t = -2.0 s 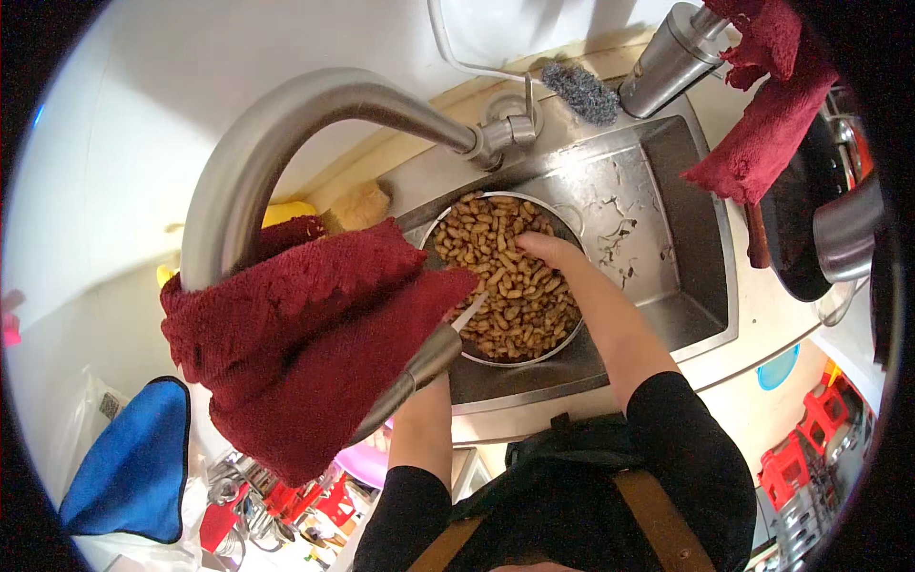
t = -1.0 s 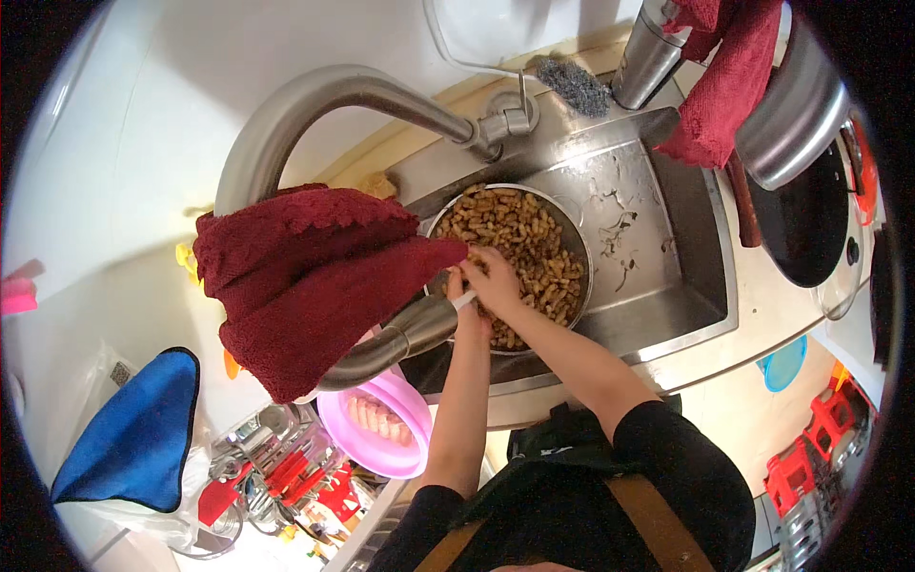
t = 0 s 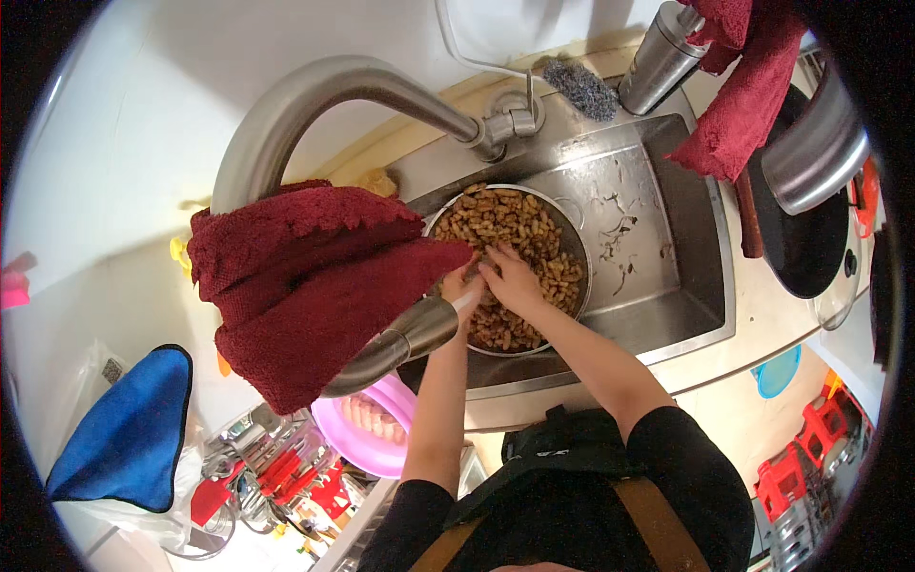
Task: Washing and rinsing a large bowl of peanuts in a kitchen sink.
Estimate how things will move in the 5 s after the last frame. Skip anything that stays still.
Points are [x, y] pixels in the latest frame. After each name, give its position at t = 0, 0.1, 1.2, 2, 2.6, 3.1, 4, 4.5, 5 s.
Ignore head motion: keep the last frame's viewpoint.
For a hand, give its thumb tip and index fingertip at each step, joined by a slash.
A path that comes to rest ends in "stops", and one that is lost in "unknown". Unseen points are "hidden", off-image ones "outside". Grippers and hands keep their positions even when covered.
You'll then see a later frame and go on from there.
left hand: [473, 267]/[468, 259] [474, 250]/[463, 235] [459, 282]/[457, 280] [458, 295]/[458, 297] [597, 293]/[597, 279] [525, 291]/[526, 288] [473, 263]/[473, 264] [457, 262]/[469, 251] [438, 281]/[453, 271]
right hand: [484, 264]/[489, 249] [507, 263]/[511, 244] [480, 287]/[477, 279] [502, 261]/[496, 262] [637, 256]/[638, 250] [607, 279]/[608, 271] [536, 237]/[538, 239] [505, 238]/[495, 248] [489, 246]/[469, 254]

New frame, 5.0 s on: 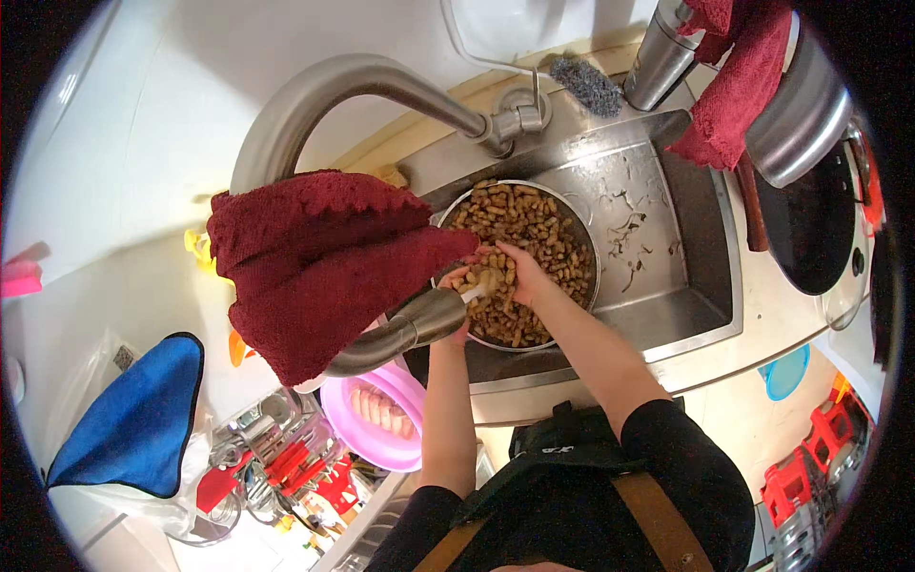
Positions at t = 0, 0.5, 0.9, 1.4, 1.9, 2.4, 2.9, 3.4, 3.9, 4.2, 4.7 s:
left hand: [448, 276]/[463, 266] [463, 259]/[474, 248] [461, 269]/[473, 257] [472, 264]/[476, 252] [475, 309]/[474, 298] [513, 244]/[507, 238] [511, 255]/[509, 256] [486, 282]/[492, 281] [500, 303]/[495, 300] [527, 312]/[525, 304] [491, 277]/[498, 274]
right hand: [499, 241]/[479, 250] [474, 275]/[477, 262] [468, 287]/[466, 269] [498, 272]/[499, 249] [614, 309]/[615, 291] [623, 321]/[628, 313] [589, 294]/[591, 279] [499, 289]/[498, 289] [516, 295]/[514, 274] [550, 299]/[549, 294] [656, 282]/[665, 253]

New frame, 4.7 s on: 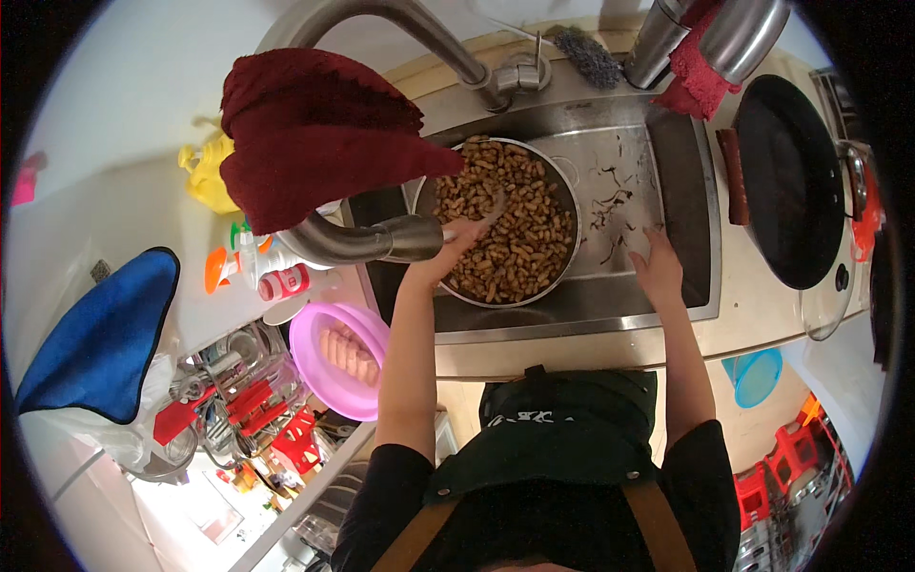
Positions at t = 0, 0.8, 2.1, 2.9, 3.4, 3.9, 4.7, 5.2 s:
metal steamer basket of peanuts: [497, 222] [497, 222] [497, 222] [497, 222] [497, 222] [516, 218] [533, 208] [543, 199]
left hand: [472, 227]/[479, 226] [448, 164]/[457, 152] [488, 201]/[484, 194] [482, 204]/[485, 206] [453, 194]/[472, 190] [456, 242]/[455, 232] [464, 247]/[457, 241] [462, 247]/[465, 249]
right hand: [635, 256]/[647, 230] [639, 288]/[643, 282] [640, 293]/[644, 295] [638, 292]/[643, 292] [639, 290]/[644, 292] [644, 285]/[648, 290] [644, 185]/[658, 177] [643, 154]/[645, 168]

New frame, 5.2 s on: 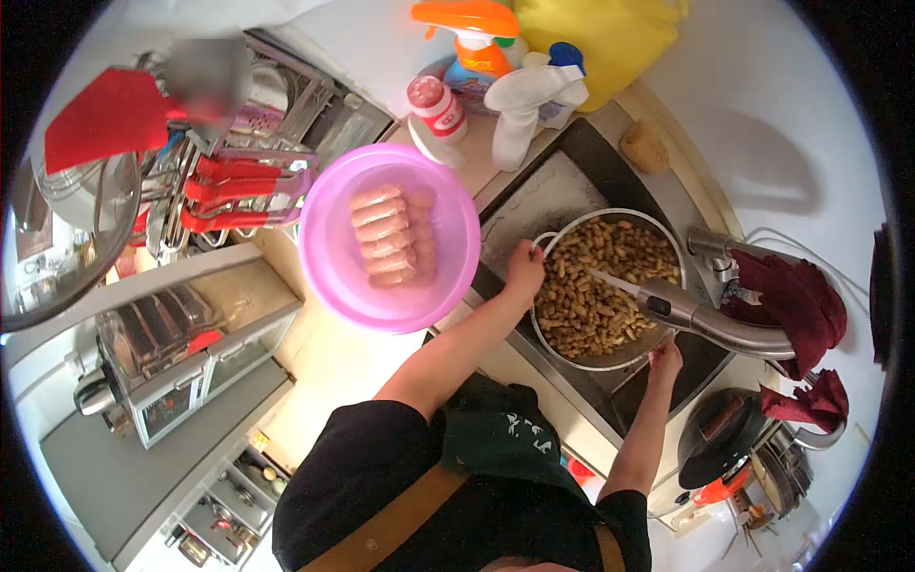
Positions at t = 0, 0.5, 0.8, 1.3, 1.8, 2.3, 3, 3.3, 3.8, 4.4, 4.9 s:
metal steamer basket of peanuts: [608, 289] [652, 327] [635, 322] [601, 297] [580, 292] [586, 316] [599, 321] [598, 333] [591, 347] [583, 328] [589, 338]
left hand: [538, 253]/[536, 255] [571, 314]/[571, 310] [550, 317]/[549, 312] [520, 331]/[514, 330] [508, 351]/[511, 358] [506, 363]/[511, 369] [506, 291]/[510, 274] [525, 230]/[525, 216] [525, 248]/[535, 231] [546, 244]/[547, 250] [502, 308]/[512, 291]
right hand: [671, 336]/[663, 341] [723, 359]/[717, 361] [713, 339]/[708, 339] [700, 294]/[695, 291] [688, 245]/[686, 238] [692, 271]/[688, 267] [701, 303]/[698, 303] [699, 325]/[697, 324] [699, 338]/[695, 337] [690, 315]/[687, 314] [676, 341]/[687, 334]

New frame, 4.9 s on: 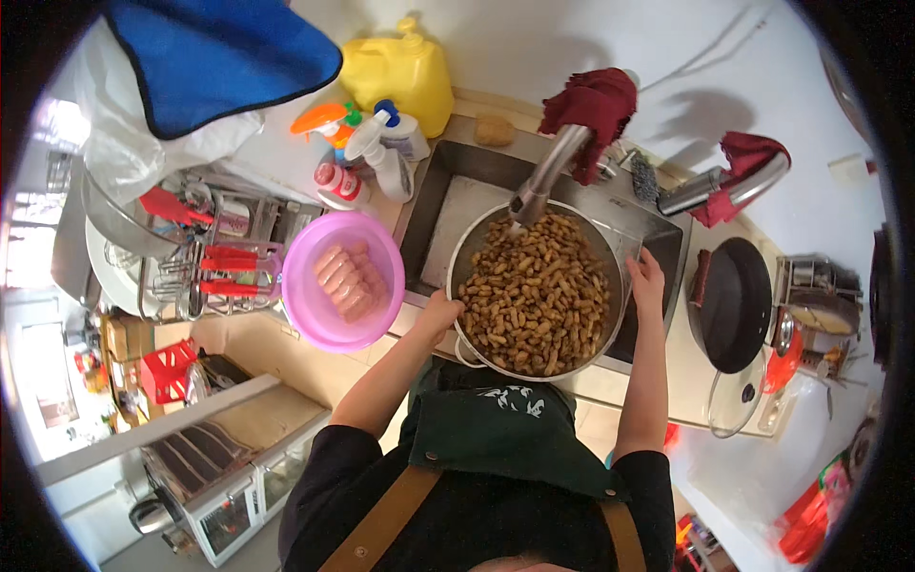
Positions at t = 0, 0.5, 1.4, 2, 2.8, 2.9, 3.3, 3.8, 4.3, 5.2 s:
metal steamer basket of peanuts: [536, 290] [517, 259] [504, 245] [486, 233] [471, 237] [479, 236] [494, 244] [497, 244] [492, 241] [505, 251]
single peanut in its shell: hidden hidden hidden hidden [572, 284] [589, 286] [615, 266] [609, 256] [619, 264] hidden
left hand: [462, 309]/[466, 294] [465, 312]/[462, 293] [423, 274]/[428, 268] [435, 300]/[435, 287] [424, 307]/[422, 289] [430, 305]/[429, 288] [440, 307]/[439, 296] [446, 303]/[445, 295] [439, 302]/[438, 293] [454, 297]/[452, 289]
right hand: [630, 258]/[641, 249] [546, 336]/[542, 334] [541, 311]/[537, 315] [578, 285]/[579, 291] [570, 290]/[571, 284] [595, 289]/[594, 282] [616, 272]/[612, 255] [618, 260]/[616, 247] [623, 266]/[628, 261] [576, 293]/[570, 289]

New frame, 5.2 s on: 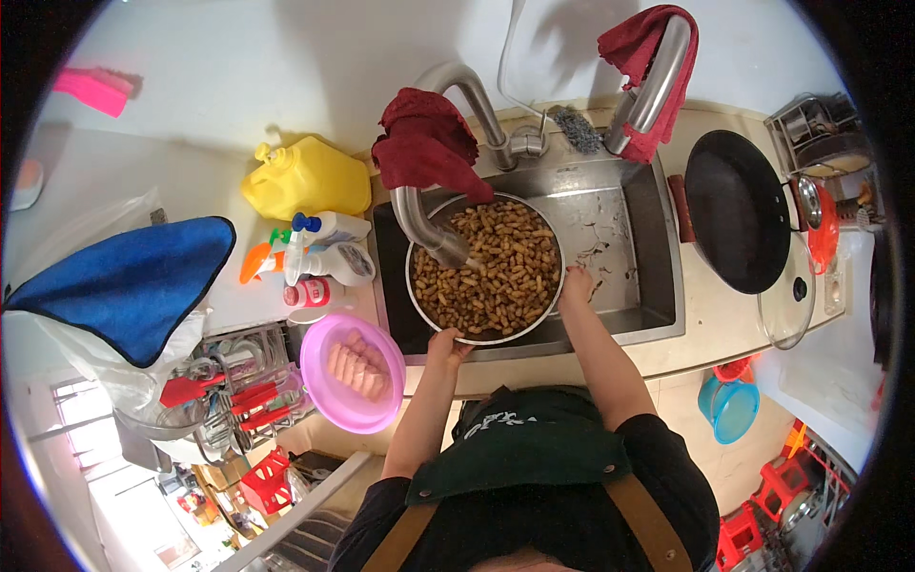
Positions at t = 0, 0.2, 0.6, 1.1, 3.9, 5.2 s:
left hand: [459, 331]/[456, 324] [463, 324]/[460, 315] [469, 323]/[466, 315] [527, 304]/[524, 292] [434, 306]/[441, 309] [462, 251]/[473, 248]
right hand: [573, 268]/[567, 267] [575, 278]/[572, 276] [578, 274]/[575, 275] [531, 292]/[522, 296] [509, 244]/[512, 254] [471, 248]/[467, 242]

